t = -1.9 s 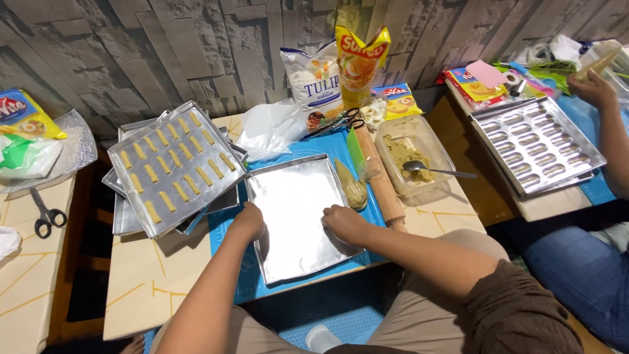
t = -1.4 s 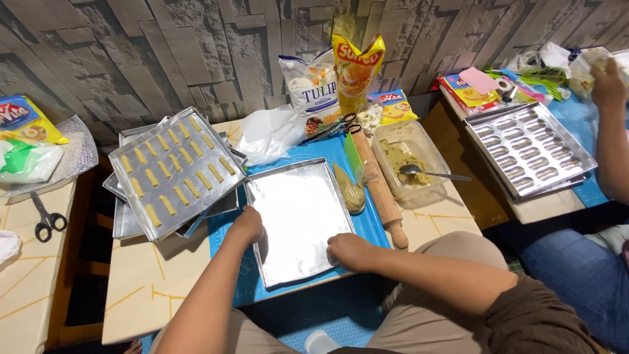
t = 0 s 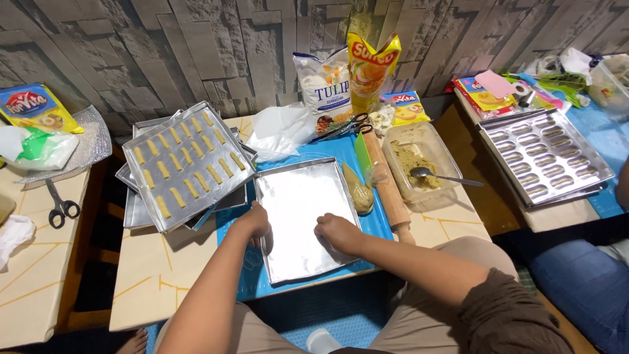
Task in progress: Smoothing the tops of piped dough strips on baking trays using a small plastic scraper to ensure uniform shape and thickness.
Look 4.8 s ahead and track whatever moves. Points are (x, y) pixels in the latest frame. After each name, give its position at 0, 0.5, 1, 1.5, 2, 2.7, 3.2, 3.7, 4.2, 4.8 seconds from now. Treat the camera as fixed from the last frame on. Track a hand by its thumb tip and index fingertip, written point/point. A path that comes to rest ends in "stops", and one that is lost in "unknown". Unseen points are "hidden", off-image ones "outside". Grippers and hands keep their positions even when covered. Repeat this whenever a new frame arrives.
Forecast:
small greasy tissue wad: hidden (317, 240) hidden hidden hidden hidden hidden (306, 266) hidden hidden
left hand: (268, 233)/(256, 208) (265, 234)/(255, 210) (257, 233)/(254, 208) (258, 235)/(255, 209) (261, 234)/(257, 211) (256, 231)/(256, 209) stops
right hand: (320, 238)/(324, 240) (321, 240)/(318, 239) (299, 177)/(299, 176) (305, 220)/(309, 220) (318, 264)/(320, 265) (292, 182)/(291, 181) (296, 225)/(299, 226) (308, 265)/(307, 266) (283, 181)/(280, 179) (284, 224)/(287, 226)

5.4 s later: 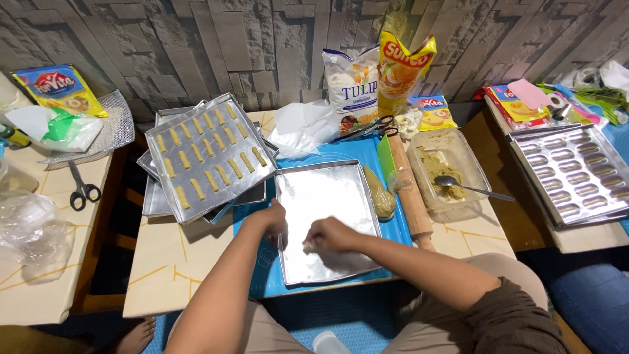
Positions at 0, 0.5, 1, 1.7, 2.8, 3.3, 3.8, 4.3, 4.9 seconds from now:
empty square metal baking tray: (327, 223) (329, 224) (325, 222) (326, 225) (324, 224) (327, 224) (321, 225) (312, 229) (311, 229)
small greasy tissue wad: (308, 247) (292, 183) (295, 203) (301, 234) (322, 265) (367, 175) (419, 114) (403, 110) (413, 106)
left hand: (272, 228)/(270, 211) (269, 225)/(273, 204) (271, 226)/(272, 201) (270, 229)/(273, 215) (273, 222)/(271, 211) (275, 221)/(269, 205) (274, 231)/(267, 202) (268, 239)/(253, 234) (270, 235)/(256, 211)
right hand: (312, 242)/(307, 241) (291, 187)/(291, 186) (291, 231)/(296, 235) (304, 231)/(298, 230) (326, 268)/(323, 268) (373, 175)/(369, 171) (421, 120)/(418, 116) (409, 113)/(402, 116) (425, 111)/(411, 107)

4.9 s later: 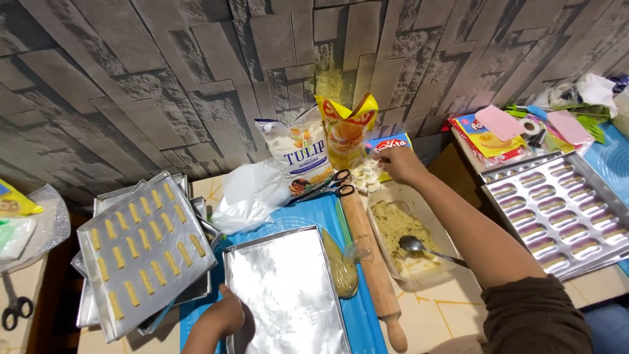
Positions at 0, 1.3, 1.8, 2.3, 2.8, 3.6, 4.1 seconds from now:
empty square metal baking tray: (284, 298) (287, 307) (288, 302) (293, 309) (304, 316) stops
dough-filled piping bag: (342, 270) (342, 270) (342, 270) (351, 277) (397, 226) (458, 209) (486, 198)
green plastic scraper: (343, 222) (343, 222) (343, 222) (343, 222) (343, 222) (343, 222) (354, 209)
left hand: (236, 316)/(221, 287) (238, 305)/(220, 287) (238, 300)/(223, 284) (240, 309)/(229, 292) (252, 319)/(243, 290) (324, 260)/(317, 251) (344, 224)/(343, 220)
right hand: (388, 164)/(372, 159) (350, 308)/(333, 259) (342, 306)/(328, 263) (352, 295)/(341, 277) (416, 245)/(411, 219) (502, 221)/(487, 203) (526, 207)/(511, 196)

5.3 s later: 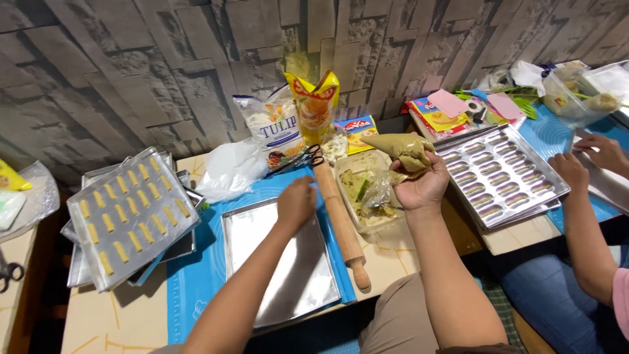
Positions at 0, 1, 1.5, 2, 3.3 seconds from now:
dough-filled piping bag: (404, 150) (287, 202) (251, 233) (244, 233) (247, 226)
left hand: (314, 193)/(313, 183) (247, 236)/(237, 229) (235, 215)/(247, 215) (236, 210)/(239, 218) (251, 210)/(253, 219)
right hand: (428, 151)/(418, 144) (299, 221)/(288, 182) (270, 248)/(268, 227) (267, 245)/(266, 239) (234, 241)/(242, 249)

